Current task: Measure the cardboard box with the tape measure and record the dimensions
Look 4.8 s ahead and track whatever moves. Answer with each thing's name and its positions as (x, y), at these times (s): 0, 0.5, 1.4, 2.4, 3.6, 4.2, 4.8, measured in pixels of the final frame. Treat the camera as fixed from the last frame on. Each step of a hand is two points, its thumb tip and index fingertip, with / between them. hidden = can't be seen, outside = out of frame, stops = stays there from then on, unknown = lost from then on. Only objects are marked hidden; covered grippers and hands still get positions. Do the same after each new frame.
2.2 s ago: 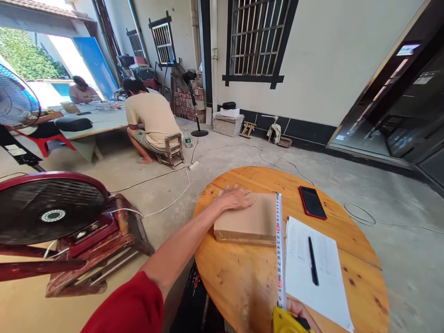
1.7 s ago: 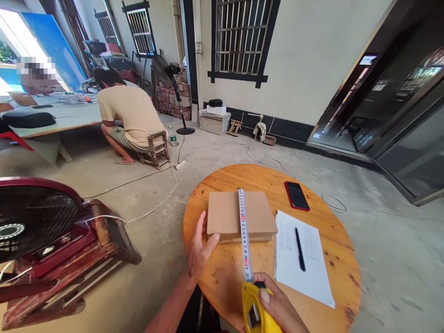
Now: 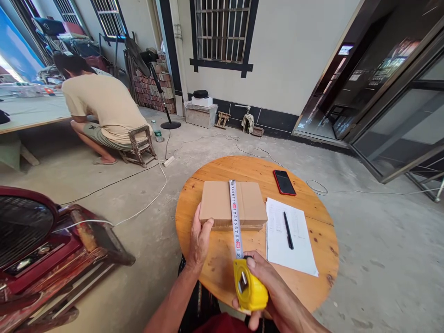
yellow tape measure: (250, 286) (265, 300) (262, 303) (228, 190) stops
black pen: (288, 230) (288, 230) (288, 230) (288, 230) (297, 227) (361, 272) (372, 289)
left hand: (209, 217)/(201, 202) (196, 213)/(182, 198) (237, 283)/(243, 272) (206, 242)/(190, 223) (220, 255)/(221, 246) (226, 260)/(228, 252) (272, 267)/(276, 254)
right hand: (247, 255)/(239, 261) (262, 296)/(247, 281) outside/(241, 281) (254, 203)/(261, 189) (299, 236)/(297, 239) (357, 277)/(358, 265) (388, 290)/(364, 284)

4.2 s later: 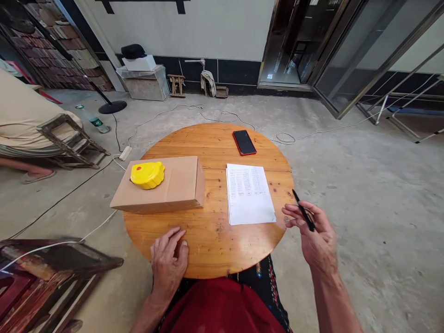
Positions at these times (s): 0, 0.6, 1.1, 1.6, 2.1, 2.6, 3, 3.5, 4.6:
black pen: (303, 211) (314, 220) (288, 205) (283, 206) (286, 204) (290, 201) (268, 193) (265, 195) (257, 198)
left hand: (184, 241)/(186, 233) (233, 230)/(235, 217) (232, 231)/(238, 215) (234, 230)/(238, 216) (234, 228)/(237, 216) (234, 225)/(238, 217) (232, 224)/(237, 216) (237, 222)/(238, 216) (234, 214)/(241, 209)
right hand: (300, 216)/(301, 205) (325, 217)/(308, 218) (293, 196)/(283, 207) (287, 198)/(278, 209) (291, 197)/(280, 205) (279, 197)/(282, 197) (257, 188)/(254, 192) (253, 190)/(248, 195) (243, 196)/(241, 199)

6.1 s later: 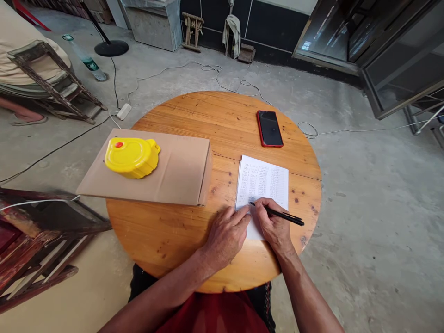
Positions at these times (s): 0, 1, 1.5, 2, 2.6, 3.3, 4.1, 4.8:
black pen: (277, 214) (277, 213) (283, 213) (279, 212) (283, 213) (283, 213) (288, 213) (284, 212)

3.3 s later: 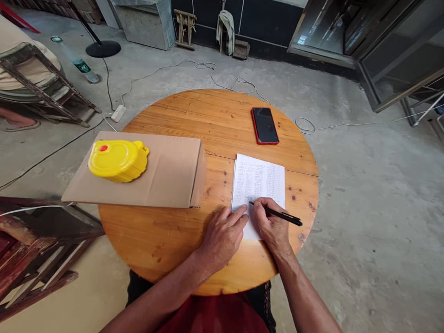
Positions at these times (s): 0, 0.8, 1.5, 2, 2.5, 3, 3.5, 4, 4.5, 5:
brown cardboard box: (139, 171) (139, 171) (139, 171) (139, 171) (139, 171) (139, 171) (139, 171) (139, 171) (142, 181) (181, 207)
yellow tape measure: (118, 159) (118, 159) (118, 159) (118, 159) (118, 159) (118, 159) (118, 159) (118, 159) (122, 160) (250, 224)
black pen: (276, 213) (281, 212) (277, 212) (295, 213) (264, 198) (259, 202) stops
left hand: (238, 223)/(249, 218) (238, 223)/(249, 219) (237, 223)/(249, 218) (237, 223)/(248, 220) (237, 225)/(248, 221) (232, 231)/(241, 221) (237, 248)/(244, 227) (85, 254)/(91, 236) (79, 188)/(94, 170) (129, 250)/(125, 231)
right hand: (257, 203)/(254, 208) (261, 202)/(257, 205) (259, 202)/(255, 205) (273, 198)/(267, 200) (273, 194)/(258, 181) (270, 255)/(270, 238) (282, 261)/(282, 243) (216, 225)/(217, 199) (98, 189)/(115, 143) (259, 226)/(254, 204)

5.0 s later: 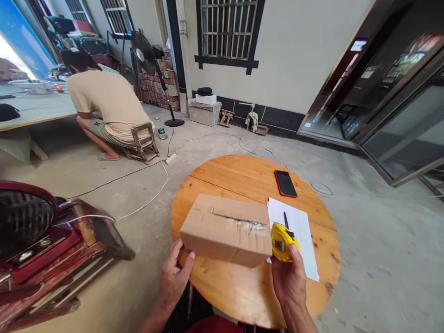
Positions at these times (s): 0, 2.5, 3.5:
yellow tape measure: (283, 243) (349, 291) (277, 213)
left hand: (191, 253)/(186, 239) (238, 262)/(247, 243) (238, 251)/(243, 244)
right hand: (291, 240)/(285, 229) (343, 279)/(316, 244) (267, 216)/(255, 216)

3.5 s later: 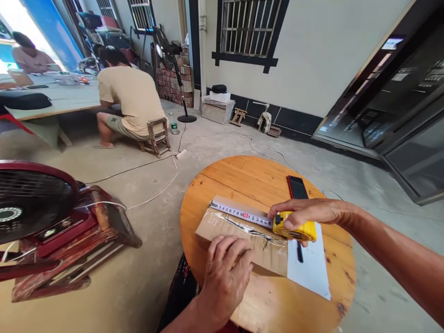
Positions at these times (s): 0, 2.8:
yellow tape measure: (294, 226) outside
left hand: (249, 260)/(255, 254) (215, 239)/(219, 231)
right hand: (285, 229)/(269, 225) outside/(247, 332)

